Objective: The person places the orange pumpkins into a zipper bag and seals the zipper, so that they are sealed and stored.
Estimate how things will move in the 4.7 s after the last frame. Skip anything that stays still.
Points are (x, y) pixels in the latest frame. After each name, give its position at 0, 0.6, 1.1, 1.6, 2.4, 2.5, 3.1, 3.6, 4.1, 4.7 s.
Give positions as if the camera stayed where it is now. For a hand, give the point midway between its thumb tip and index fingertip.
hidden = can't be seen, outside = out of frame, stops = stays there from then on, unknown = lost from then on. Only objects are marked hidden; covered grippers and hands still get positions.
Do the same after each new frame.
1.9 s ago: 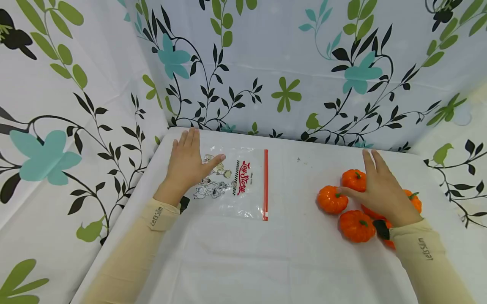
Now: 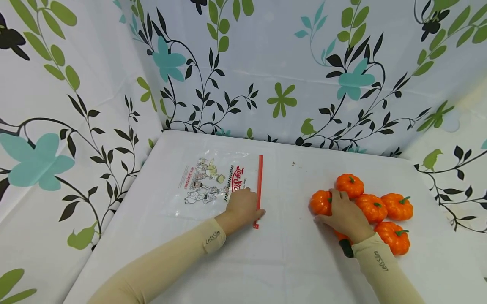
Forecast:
clear printed zipper bag with red zip: (218, 187) (213, 182) (213, 179) stops
small orange pumpkin: (322, 203) (308, 201) (293, 191) (272, 184) (259, 187) (259, 187) (257, 187) (254, 187) (248, 186) (236, 184)
left hand: (253, 210) (245, 204) (241, 194) (242, 191) stops
right hand: (319, 204) (306, 199) (293, 192) (272, 185) (257, 188) (257, 189) (256, 189) (252, 189) (250, 187) (245, 192)

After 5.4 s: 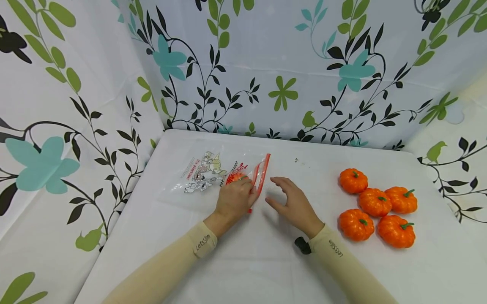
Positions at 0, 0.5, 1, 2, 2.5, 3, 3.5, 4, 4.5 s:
small orange pumpkin: (355, 225) (355, 225) (355, 225) (355, 225) (351, 224) (349, 222) (336, 218) (317, 211) (296, 200)
right hand: (264, 189) (297, 180) (327, 179) (340, 214) (342, 218) (343, 219) (328, 218) (310, 209) (292, 200)

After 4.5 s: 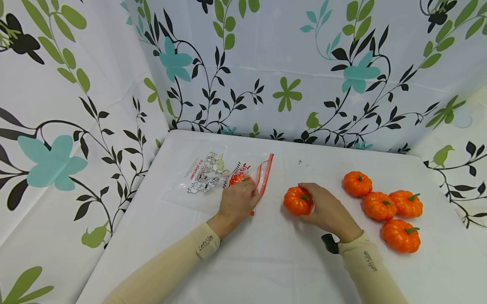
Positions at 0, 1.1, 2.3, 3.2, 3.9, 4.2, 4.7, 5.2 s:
small orange pumpkin: (298, 201) (270, 180) (265, 177) (262, 176) (253, 172) stops
right hand: (295, 201) (267, 180) (265, 178) (265, 180) (261, 175) (263, 173) (281, 168) (315, 159)

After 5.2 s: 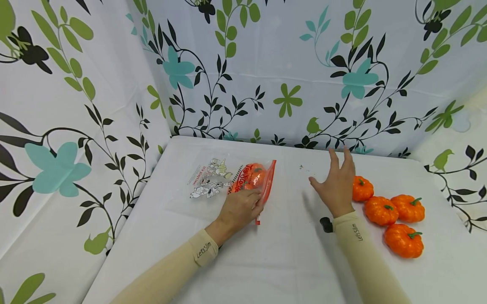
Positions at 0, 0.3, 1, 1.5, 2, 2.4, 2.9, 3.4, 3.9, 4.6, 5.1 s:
small orange pumpkin: (361, 189) (361, 189) (361, 189) (358, 187) (358, 186) (356, 186) (341, 177) (320, 178) (296, 185) (276, 187) (274, 185)
right hand: (316, 163) (339, 162) (355, 175) (355, 184) (354, 189) (354, 189) (337, 178) (317, 179) (291, 185) (273, 186) (269, 186)

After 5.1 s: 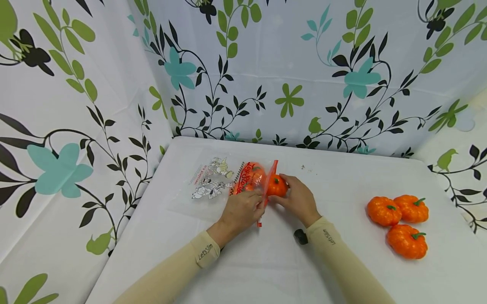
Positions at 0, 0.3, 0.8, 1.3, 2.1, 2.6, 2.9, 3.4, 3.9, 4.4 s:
small orange pumpkin: (275, 186) (273, 184) (271, 184) (270, 184) (261, 179) stops
right hand: (271, 187) (268, 185) (271, 185) (274, 187) (266, 184) (264, 183) (274, 184) (319, 185) (355, 191) (371, 202)

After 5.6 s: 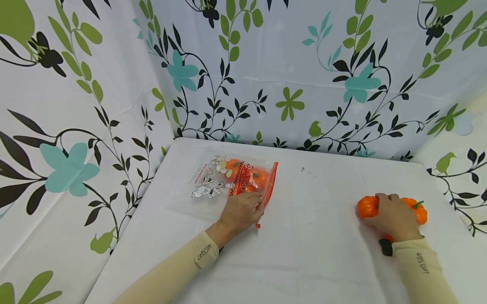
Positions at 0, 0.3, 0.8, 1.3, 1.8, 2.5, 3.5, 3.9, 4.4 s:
small orange pumpkin: (371, 208) (357, 200) (328, 193) (299, 193) (281, 195) (272, 196) (267, 197) (265, 197) hidden
right hand: (366, 207) (349, 199) (322, 192) (294, 192) (278, 194) (266, 196) (267, 196) (263, 198) (259, 200)

